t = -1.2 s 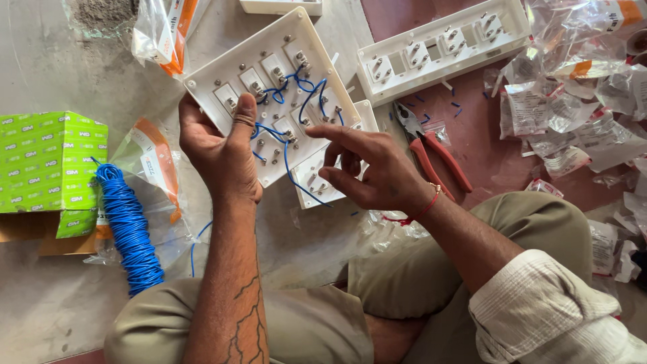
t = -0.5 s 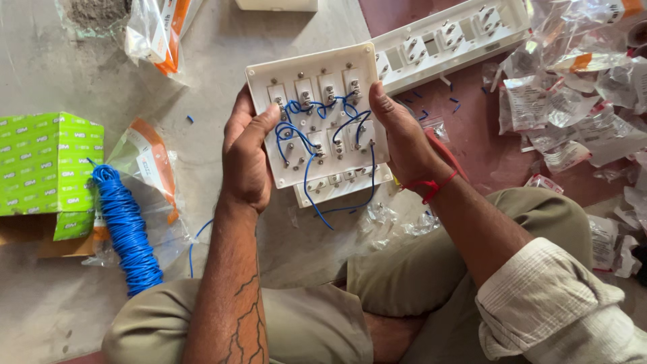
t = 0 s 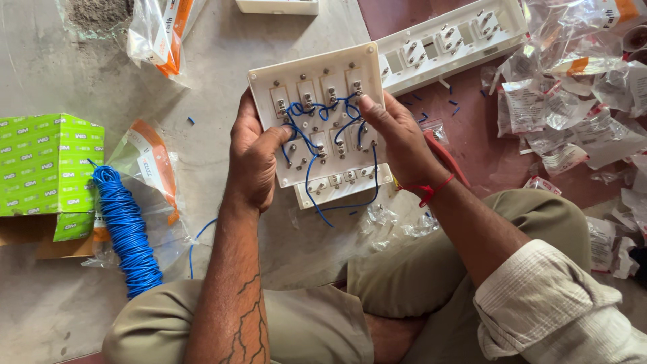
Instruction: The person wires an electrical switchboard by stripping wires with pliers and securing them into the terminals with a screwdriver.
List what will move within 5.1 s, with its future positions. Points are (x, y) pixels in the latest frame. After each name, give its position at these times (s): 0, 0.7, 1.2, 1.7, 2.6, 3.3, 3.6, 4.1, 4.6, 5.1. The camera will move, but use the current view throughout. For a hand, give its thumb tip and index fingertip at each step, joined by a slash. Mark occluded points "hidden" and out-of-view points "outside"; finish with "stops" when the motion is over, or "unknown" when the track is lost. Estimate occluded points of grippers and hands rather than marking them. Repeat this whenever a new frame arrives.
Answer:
white square switchboard with blue wires: (319, 113) (324, 124) (326, 124) (324, 124) (322, 122) (332, 130) (326, 130) (317, 128) (323, 129) (335, 120)
left hand: (286, 133)/(276, 76) (288, 139)/(281, 89) (297, 136)/(282, 85) (300, 136)/(279, 82) (299, 138)/(282, 86) (309, 140)/(287, 83) (335, 145)/(279, 85) (325, 144)/(269, 92) (324, 141)/(270, 86) (305, 137)/(275, 65)
right hand: (367, 102)/(347, 93) (349, 117)/(347, 103) (344, 136)/(351, 94) (344, 135)/(353, 94) (349, 122)/(353, 92) (352, 122)/(348, 111) (350, 126)/(345, 115) (349, 129)/(341, 112) (355, 128)/(350, 113) (368, 121)/(359, 102)

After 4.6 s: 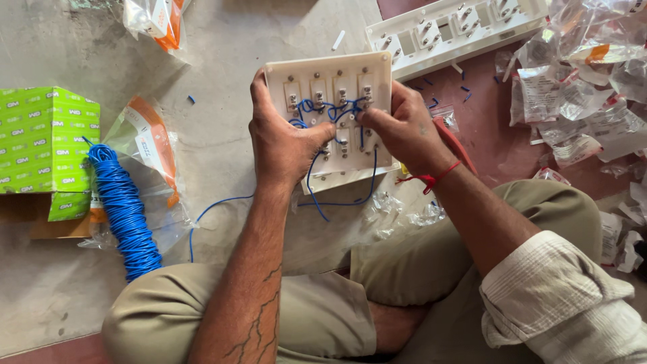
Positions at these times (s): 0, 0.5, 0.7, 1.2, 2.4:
white square switchboard with blue wires: (330, 115) (342, 106) (342, 106) (341, 104) (336, 101)
left hand: (331, 128)/(275, 70) (311, 123)/(280, 48) (309, 121)/(278, 50) (309, 119)/(283, 46) (302, 122)/(276, 45)
right hand: (362, 115)/(357, 99) (376, 107)/(366, 88) (375, 106)/(366, 84) (374, 106)/(366, 81) (381, 121)/(369, 68)

